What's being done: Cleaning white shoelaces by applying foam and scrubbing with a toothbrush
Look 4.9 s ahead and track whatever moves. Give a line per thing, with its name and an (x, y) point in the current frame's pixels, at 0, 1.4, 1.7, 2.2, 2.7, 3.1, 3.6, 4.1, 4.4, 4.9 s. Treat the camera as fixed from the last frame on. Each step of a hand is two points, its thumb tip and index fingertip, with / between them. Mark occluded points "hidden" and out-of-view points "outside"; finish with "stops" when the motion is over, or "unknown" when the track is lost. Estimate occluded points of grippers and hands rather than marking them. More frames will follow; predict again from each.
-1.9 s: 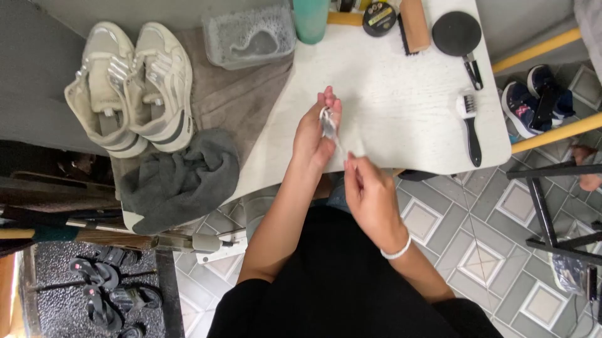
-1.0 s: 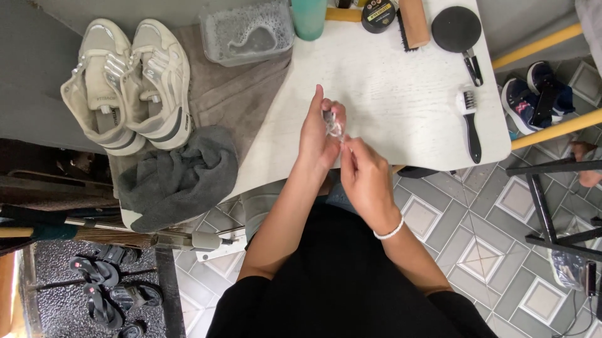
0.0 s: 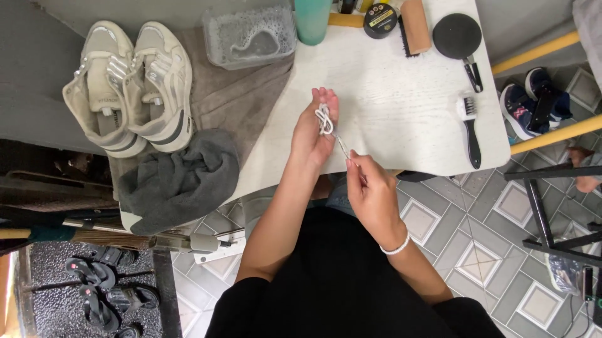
white shoelaces: (325, 119) (328, 127) (335, 127) (334, 128) (331, 119) (332, 126) (331, 122) (323, 130) (327, 128) (335, 123)
clear-handled toothbrush: (345, 152) (341, 148) (342, 138) (346, 149) (347, 153) (344, 151) (345, 154) (333, 148) (337, 147) (350, 140)
left hand: (316, 95)/(325, 87) (310, 92)/(322, 101) (317, 92)/(333, 106) (316, 95)/(329, 108) (328, 102)/(339, 88) (319, 96)/(327, 114) (322, 92)/(330, 110) (308, 91)/(320, 109) (310, 88)/(318, 102) (326, 95)/(349, 92)
right hand: (350, 163)/(350, 167) (345, 161)/(343, 169) (348, 150)/(346, 156) (351, 159)/(349, 167) (352, 166)/(350, 172) (347, 162)/(345, 171) (351, 164)/(350, 169) (341, 161)/(340, 168) (343, 161)/(342, 165) (357, 148)/(354, 156)

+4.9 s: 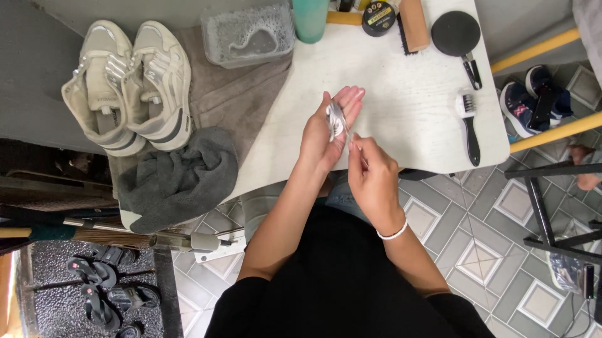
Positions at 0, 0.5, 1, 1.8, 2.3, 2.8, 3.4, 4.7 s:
white shoelaces: (335, 120) (327, 115) (326, 116) (315, 119) (316, 124) (327, 113) (337, 120) (336, 128)
clear-handled toothbrush: (349, 137) (342, 141) (342, 148) (298, 45) (295, 41) (346, 132) (349, 128) (349, 142)
left hand: (325, 92)/(349, 89) (314, 88)/(338, 91) (311, 80)/(332, 88) (316, 103)/(322, 99) (308, 93)/(320, 104) (320, 92)/(334, 86) (328, 90)/(344, 93) (324, 96)/(337, 106)
right hand: (356, 145)/(353, 153) (347, 151)/(345, 156) (349, 159)/(344, 166) (301, 49)/(305, 53) (303, 48)/(309, 56) (353, 141)/(350, 141) (355, 138)/(351, 144) (354, 154)/(354, 165)

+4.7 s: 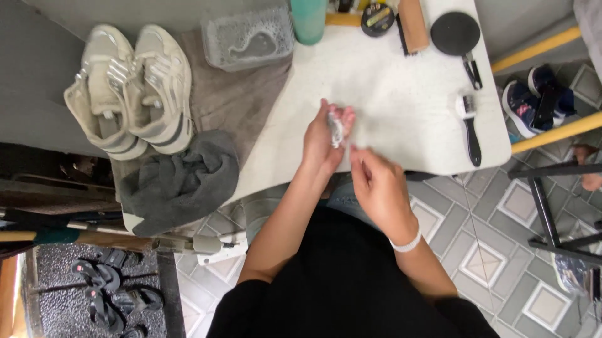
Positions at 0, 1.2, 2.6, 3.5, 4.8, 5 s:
white shoelaces: (336, 131) (327, 121) (336, 123) (343, 129) (328, 124) (336, 128)
left hand: (324, 99)/(337, 109) (311, 96)/(325, 96) (321, 92)/(332, 101) (330, 105)/(346, 103) (319, 98)/(336, 93) (325, 98)/(348, 95)

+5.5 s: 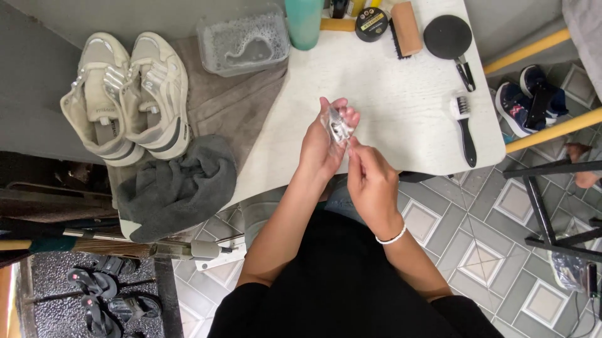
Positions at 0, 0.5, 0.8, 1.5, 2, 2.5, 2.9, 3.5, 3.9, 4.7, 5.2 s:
white shoelaces: (339, 128) (322, 121) (324, 122) (325, 129) (324, 127) (326, 125) (329, 129) (325, 131) (323, 125) (324, 120) (329, 123)
clear-handled toothbrush: (347, 138) (339, 151) (342, 149) (344, 144) (340, 150) (341, 147) (345, 149) (344, 153) (339, 151) (333, 142) (339, 135)
left hand: (322, 97)/(345, 101) (308, 96)/(326, 93) (315, 103)/(321, 98) (312, 94)/(325, 101) (313, 104)/(326, 96) (308, 96)/(318, 105) (312, 105)/(322, 113) (311, 102)/(323, 102) (309, 100)/(325, 116) (308, 97)/(321, 101) (318, 101)/(335, 107)
right hand: (353, 149)/(349, 153) (347, 165)/(342, 173) (347, 159)/(345, 167) (349, 158)/(347, 163) (348, 164)/(342, 173) (347, 160)/(344, 165) (352, 158)/(348, 166) (350, 165)/(348, 171) (347, 164)/(347, 170) (343, 154)/(340, 161) (345, 139)/(342, 147)

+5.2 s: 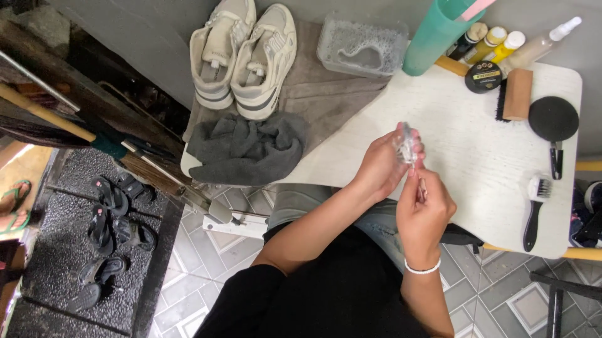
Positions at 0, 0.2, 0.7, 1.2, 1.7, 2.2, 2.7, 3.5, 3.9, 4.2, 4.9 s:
white shoelaces: (405, 148) (394, 140) (411, 148) (408, 146) (402, 142) (406, 148) (420, 153) (414, 153) (416, 155) (410, 150) (408, 148)
clear-handled toothbrush: (413, 163) (401, 169) (419, 164) (413, 174) (410, 172) (414, 175) (424, 169) (418, 178) (426, 171) stops
left hand: (404, 124)/(418, 137) (389, 113)/(401, 119) (409, 120)/(424, 133) (405, 112)/(416, 126) (395, 106)/(401, 118) (403, 119)/(408, 108) (419, 115)/(428, 137) (412, 113)/(422, 133) (414, 119)/(427, 139) (408, 115)/(421, 134) (407, 115)/(422, 132)
right hand: (417, 170)/(411, 176) (403, 179)/(397, 186) (422, 176)/(418, 181) (415, 188)/(412, 193) (415, 188)/(410, 193) (417, 192)/(414, 199) (427, 181)/(422, 186) (421, 191)/(414, 200) (427, 181)/(420, 189) (423, 186)/(417, 191) (424, 181)/(416, 188)

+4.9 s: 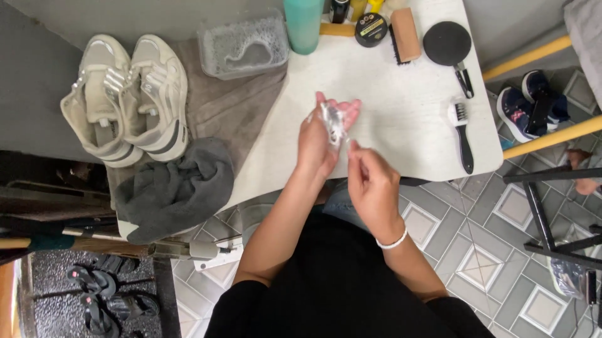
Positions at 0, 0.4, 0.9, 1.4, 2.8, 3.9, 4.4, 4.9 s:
white shoelaces: (332, 124) (317, 122) (327, 128) (327, 126) (315, 128) (320, 128) (317, 129) (327, 132)
clear-handled toothbrush: (346, 140) (350, 151) (342, 146) (341, 146) (330, 154) (335, 156) (332, 155) (336, 148)
left hand: (317, 94)/(338, 105) (293, 84)/(312, 101) (314, 99)/(331, 102) (313, 97)/(332, 102) (309, 99)/(322, 91) (312, 100)/(330, 94) (309, 100)/(325, 94) (311, 102)/(329, 115)
right hand: (351, 153)/(348, 161) (356, 163)/(353, 161) (346, 155)/(342, 166) (348, 158)/(344, 169) (337, 166)/(334, 173) (343, 167)/(338, 178) (339, 165)/(336, 177) (344, 157)/(338, 165)

